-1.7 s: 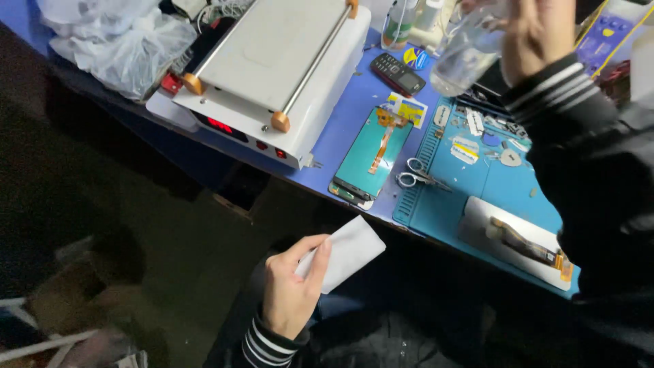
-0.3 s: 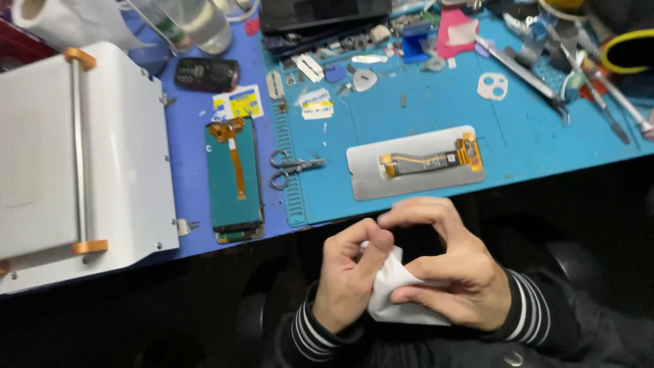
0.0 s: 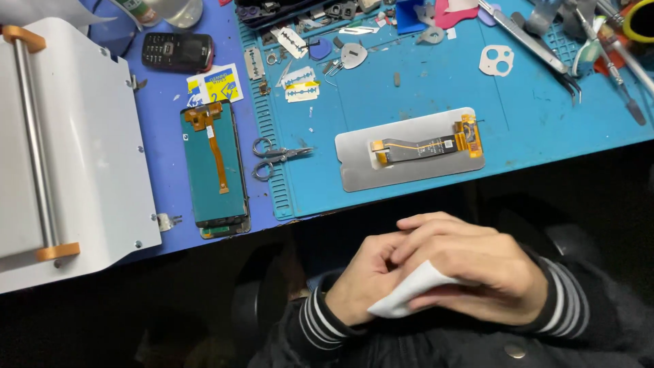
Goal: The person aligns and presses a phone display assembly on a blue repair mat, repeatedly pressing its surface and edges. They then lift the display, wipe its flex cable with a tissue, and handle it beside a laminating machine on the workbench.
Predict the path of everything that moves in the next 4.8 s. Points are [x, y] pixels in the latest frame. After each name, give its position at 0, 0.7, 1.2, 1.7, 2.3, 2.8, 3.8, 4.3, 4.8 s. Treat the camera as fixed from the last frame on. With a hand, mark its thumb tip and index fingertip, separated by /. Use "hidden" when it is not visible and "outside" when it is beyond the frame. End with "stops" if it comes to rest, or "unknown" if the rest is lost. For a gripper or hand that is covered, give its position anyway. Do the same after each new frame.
white tissue: [411, 289] [488, 174] [550, 159] [547, 161] [449, 133] [353, 132] [337, 129] [329, 131] [327, 116]
silver-backed phone display with black flex cable: [409, 149] [422, 151] [426, 149] [455, 167] [352, 165] [342, 166] [328, 175] [321, 173] [329, 177]
left hand: [427, 267]/[433, 259] [437, 181]/[407, 123] [440, 183]/[413, 117] [448, 168]/[430, 154] [297, 129]/[347, 97] [277, 137]/[318, 108] [253, 135]/[304, 104] [249, 132]/[309, 95] [252, 134]/[312, 94]
right hand: [414, 304]/[405, 283] [491, 194]/[497, 194] [551, 158]/[538, 156] [551, 154]/[542, 161] [473, 148]/[450, 146] [380, 169]/[358, 165] [355, 163]/[346, 160] [351, 165]/[340, 164] [346, 162]/[342, 162]

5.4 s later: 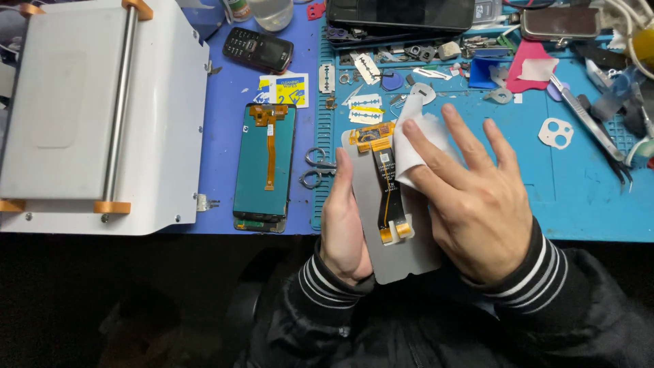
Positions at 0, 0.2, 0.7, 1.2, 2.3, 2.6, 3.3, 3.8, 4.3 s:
white tissue: [417, 143] [417, 174] [416, 157] [431, 135] [426, 195] [423, 205] [429, 213] [422, 164] [405, 174]
silver-backed phone display with black flex cable: [389, 202] [383, 198] [386, 189] [402, 201] [373, 177] [371, 182] [365, 180] [385, 182] [389, 191]
left hand: [339, 147]/[399, 122] [336, 150]/[397, 126] [340, 137]/[396, 114] [350, 140]/[410, 117] [325, 139]/[378, 106] [327, 142]/[383, 112] [312, 144]/[364, 109] [332, 153]/[403, 125] [351, 155]/[408, 128]
right hand: [427, 193]/[417, 189] [430, 210]/[417, 204] [427, 201]/[417, 196] [435, 189]/[422, 179] [435, 226]/[422, 214] [442, 231]/[419, 217] [429, 243]/[443, 245] [416, 309]/[412, 200] [409, 277]/[404, 203]

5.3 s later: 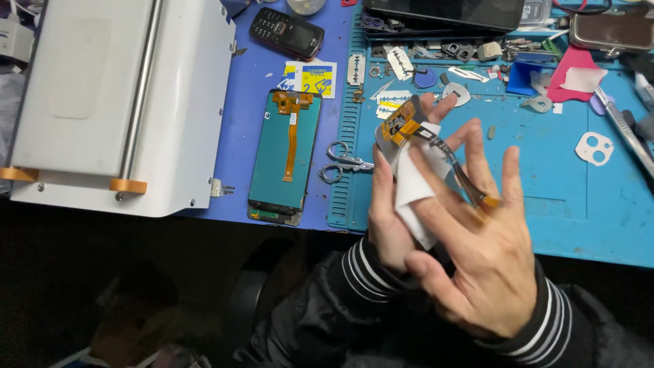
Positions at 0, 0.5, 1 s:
left hand: [377, 149]/[434, 100] [385, 157]/[442, 111] [377, 153]/[437, 106]
right hand: [413, 255]/[409, 191] [418, 247]/[410, 195] [409, 263]/[399, 213]

